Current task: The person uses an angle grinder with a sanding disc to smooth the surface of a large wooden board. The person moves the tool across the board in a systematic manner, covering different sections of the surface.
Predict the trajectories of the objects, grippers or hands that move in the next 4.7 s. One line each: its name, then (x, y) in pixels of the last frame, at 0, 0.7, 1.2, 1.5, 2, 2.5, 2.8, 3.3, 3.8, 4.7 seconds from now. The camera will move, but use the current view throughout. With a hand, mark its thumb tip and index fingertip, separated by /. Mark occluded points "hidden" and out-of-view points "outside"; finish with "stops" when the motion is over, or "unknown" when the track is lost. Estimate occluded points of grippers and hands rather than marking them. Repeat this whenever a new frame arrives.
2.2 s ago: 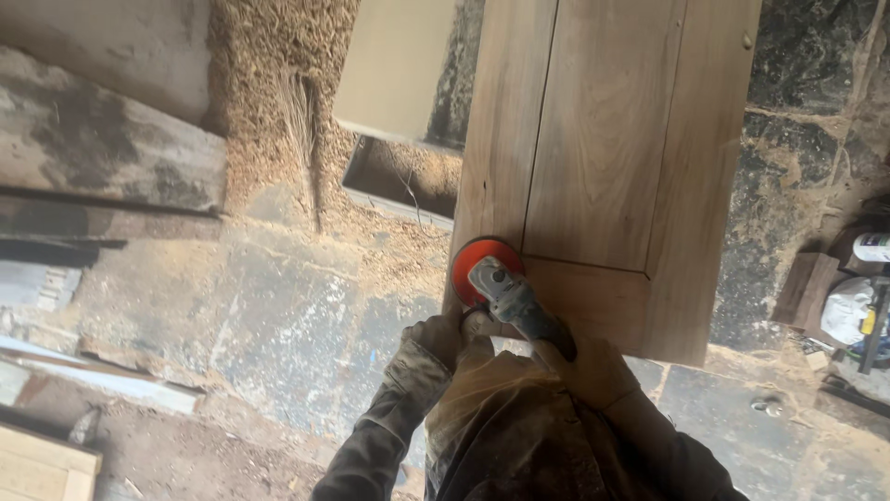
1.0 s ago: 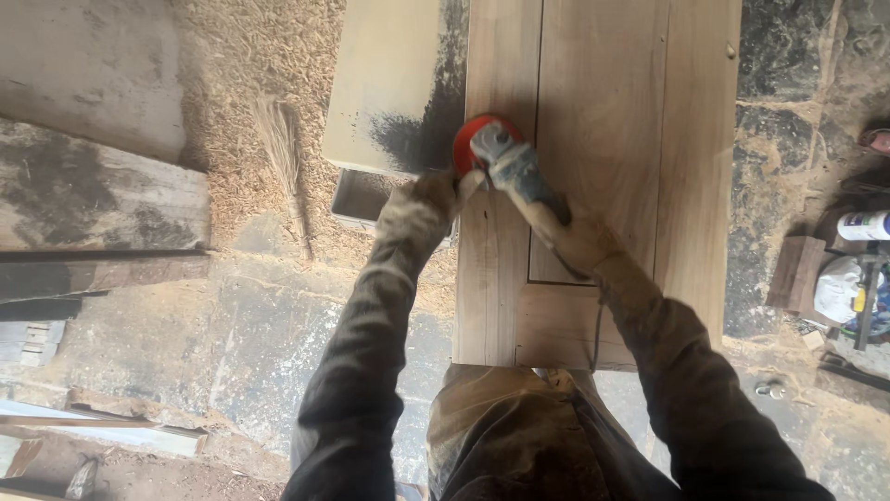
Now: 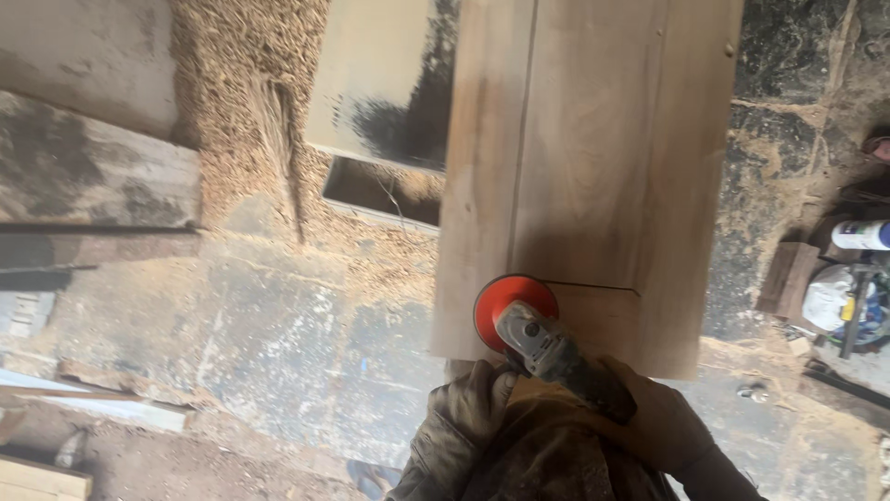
angle grinder with red sanding disc: (542, 348) (633, 359) (566, 351) (550, 350) (562, 336) (595, 333) (616, 334) (508, 312) (505, 300) (554, 304)
left hand: (504, 356)/(492, 357) (605, 386)/(585, 376) (542, 376)/(519, 380) (529, 380)/(508, 380) (539, 360)/(517, 364) (572, 359)/(548, 358) (589, 356)/(564, 355) (482, 340)/(462, 344) (478, 321)/(460, 331) (522, 327)/(508, 329)
right hand: (578, 418)/(599, 350) (683, 416)/(681, 379) (614, 400)/(627, 360) (594, 394)/(607, 359) (610, 382)/(617, 345) (639, 392)/(644, 354) (660, 391)/(662, 363) (551, 355)/(563, 324) (544, 341)/(558, 314) (595, 356)/(605, 327)

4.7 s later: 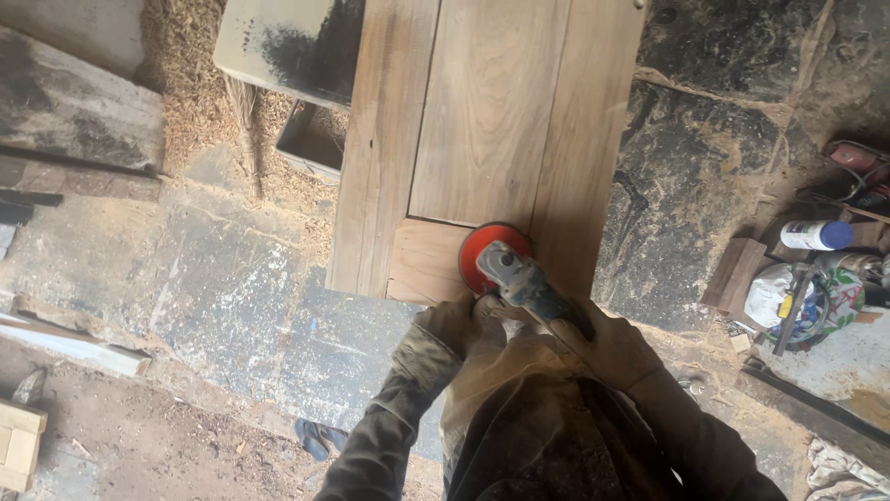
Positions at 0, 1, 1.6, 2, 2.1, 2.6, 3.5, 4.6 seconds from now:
angle grinder with red sanding disc: (517, 278) (422, 272) (498, 290) (568, 311) (589, 310) (487, 316) (486, 304) (474, 137)
left hand: (486, 303)/(473, 306) (395, 304)/(386, 305) (473, 316)/(455, 323) (543, 332)/(524, 336) (562, 332)/(538, 333) (469, 350)/(454, 348) (491, 347)/(477, 333) (486, 173)/(487, 187)
right hand: (557, 327)/(568, 298) (467, 310)/(489, 284) (542, 338)/(556, 307) (608, 361)/(614, 334) (625, 363)/(632, 339) (542, 359)/(552, 323) (539, 307)/(535, 265) (525, 111)/(513, 80)

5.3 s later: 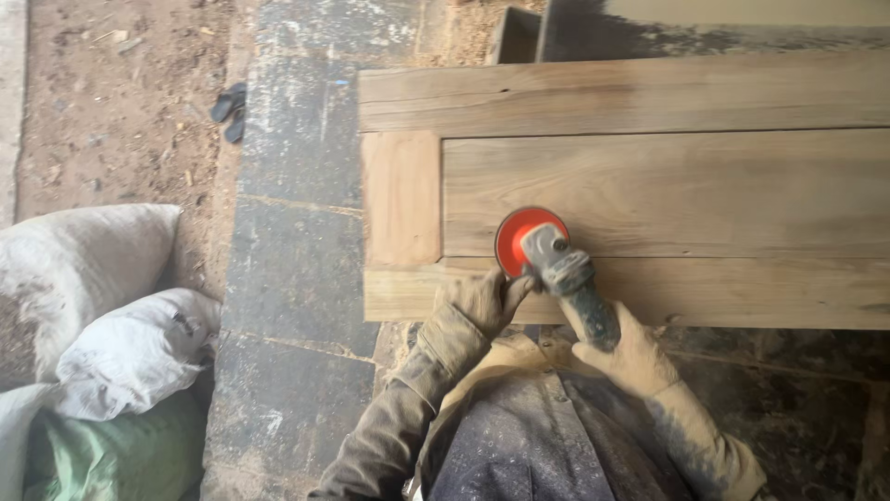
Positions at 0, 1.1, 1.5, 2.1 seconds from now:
angle grinder with red sanding disc: (559, 266) (628, 215) (816, 152) (775, 135)
left hand: (528, 284)/(500, 287) (636, 378)/(615, 337) (556, 385)/(555, 374) (668, 431)/(675, 425)
right hand: (577, 347)/(597, 307) (612, 299)/(624, 267) (781, 214)/(817, 184) (752, 199)/(797, 173)

